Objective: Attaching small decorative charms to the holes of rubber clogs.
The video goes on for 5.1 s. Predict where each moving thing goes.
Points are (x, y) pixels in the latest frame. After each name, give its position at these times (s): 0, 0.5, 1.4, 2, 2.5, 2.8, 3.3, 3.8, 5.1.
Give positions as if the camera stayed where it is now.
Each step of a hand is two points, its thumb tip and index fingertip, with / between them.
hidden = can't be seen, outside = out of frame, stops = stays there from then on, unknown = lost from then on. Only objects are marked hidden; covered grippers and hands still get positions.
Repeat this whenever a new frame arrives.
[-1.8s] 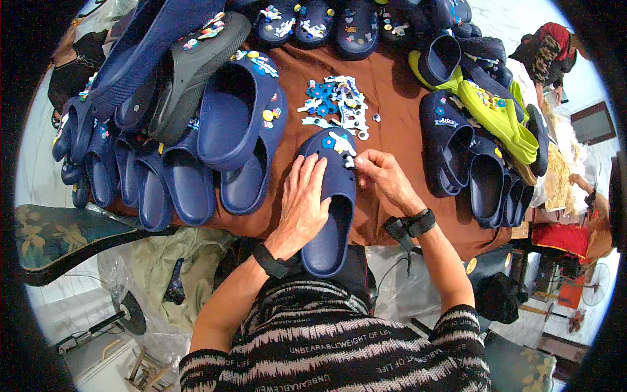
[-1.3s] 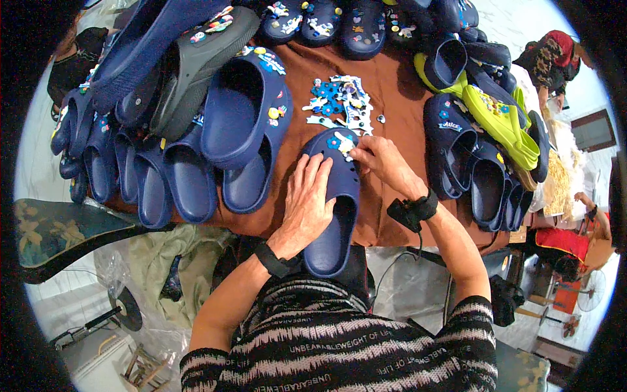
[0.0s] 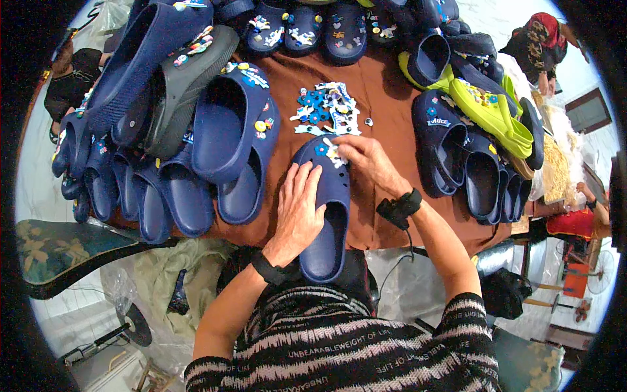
blue and white Alice lettering charm: hidden (339, 125) (357, 139) (341, 176) stops
small round white charm: hidden hidden hidden (357, 140) (357, 140) (357, 140) (357, 141) (354, 187) (344, 185)
right hand: (342, 145)/(338, 140) (337, 124)/(346, 123) (361, 131)/(361, 134) (344, 170)/(346, 167) (342, 172)/(348, 170) (360, 153)/(363, 159) (356, 143)/(362, 141) (360, 195)/(364, 189) (351, 194)/(347, 189)

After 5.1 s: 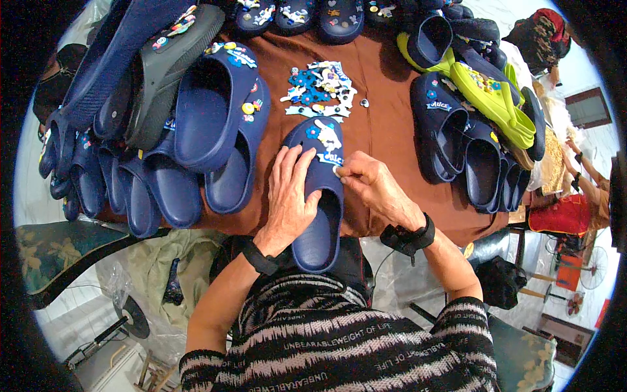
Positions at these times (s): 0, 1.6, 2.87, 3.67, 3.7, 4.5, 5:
blue flower charm: hidden hidden (318, 94) (321, 102) (320, 102) (298, 158) (296, 156)
left hand: (311, 190)/(311, 150) (315, 198)/(295, 161) (312, 196)/(296, 161) (313, 198)/(285, 161) (313, 199)/(285, 162) (292, 182)/(293, 169) (319, 202)/(291, 164)
right hand: (344, 180)/(340, 175) (354, 106)/(359, 101) (322, 103)/(321, 94) (326, 105)/(325, 101) (326, 107)/(324, 104) (305, 160)/(301, 152) (306, 159)/(301, 151)

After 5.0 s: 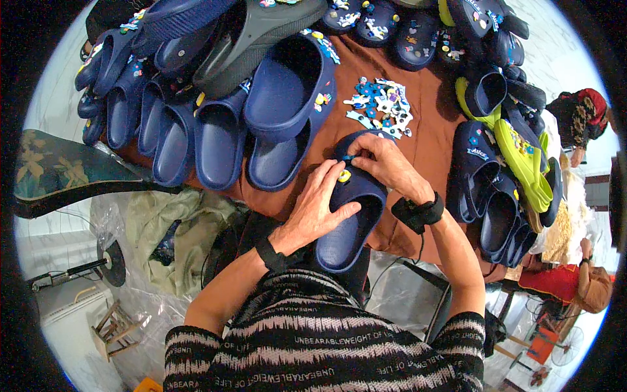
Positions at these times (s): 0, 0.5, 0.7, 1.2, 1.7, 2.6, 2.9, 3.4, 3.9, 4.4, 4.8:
blue flower charm: (348, 158) (349, 157) (350, 157) (343, 177) (345, 187) (349, 183) stops
left hand: (356, 206)/(341, 163) (349, 205)/(337, 174) (348, 204)/(336, 174) (348, 203)/(332, 172) (345, 204)/(334, 173) (341, 199)/(344, 174) (339, 198)/(348, 168) (341, 197)/(343, 162) (346, 202)/(347, 165) stops
right hand: (356, 163)/(353, 154) (356, 162)/(354, 153) (357, 162)/(355, 154) (354, 181)/(348, 172) (352, 201)/(350, 184) (397, 154)/(393, 144) (392, 129)/(391, 123) (377, 124)/(379, 119) (372, 118)/(375, 114) stops

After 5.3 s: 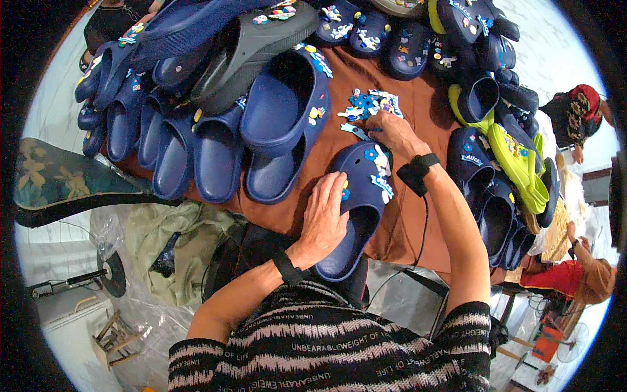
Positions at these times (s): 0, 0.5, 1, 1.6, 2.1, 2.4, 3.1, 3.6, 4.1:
small white and yellow charm: (366, 124) (367, 128) (360, 161) stops
left hand: (344, 212)/(344, 174) (343, 210)/(342, 172) (348, 211)/(341, 173) (360, 209)/(351, 173) stops
right hand: (372, 133)/(370, 128) (367, 129)/(367, 129) (358, 157)/(356, 153) (361, 156)/(365, 150) (361, 161)/(367, 143) (353, 155)/(360, 145) (358, 161)/(376, 152) (366, 168)/(365, 164) (367, 168)/(365, 163)

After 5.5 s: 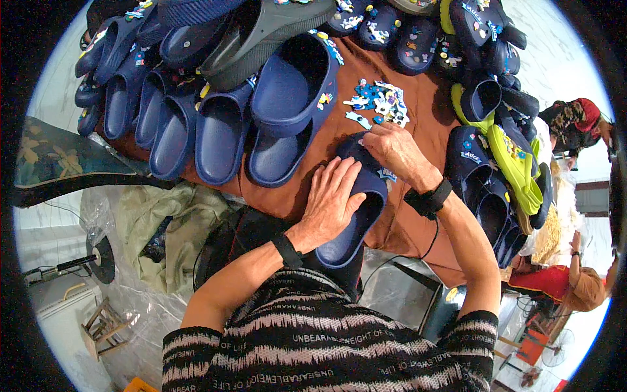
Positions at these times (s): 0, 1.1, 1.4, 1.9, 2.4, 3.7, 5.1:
blue flower charm: hidden hidden hidden hidden hidden (369, 100) (367, 120)
right hand: (370, 147)/(371, 145) (372, 162)/(367, 156) (370, 152)/(369, 146) (376, 153)/(369, 149) (374, 162)/(367, 158) (376, 104)/(370, 98) (370, 120)/(367, 119)

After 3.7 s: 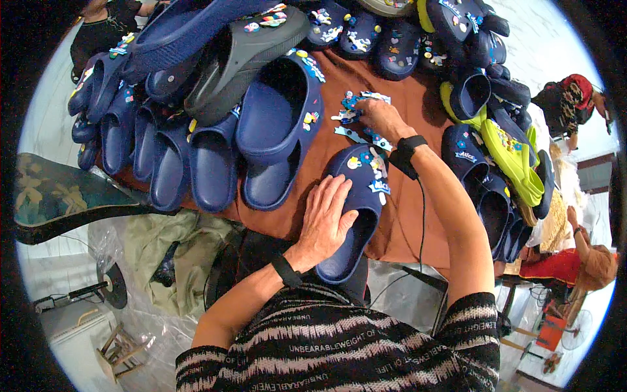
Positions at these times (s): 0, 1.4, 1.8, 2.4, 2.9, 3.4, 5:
blue flower charm: (357, 111) (354, 133) (346, 168) (340, 177) (340, 180) (341, 176) hidden
left hand: (357, 212)/(346, 180) (340, 203)/(338, 180) (339, 201)/(327, 175) (340, 201)/(330, 181) unknown
right hand: (364, 114)/(357, 108) (358, 133)/(355, 131) (353, 172)/(349, 164) (345, 180)/(340, 175) (351, 189)/(345, 181) (354, 177)/(346, 170) (367, 182)/(368, 154)

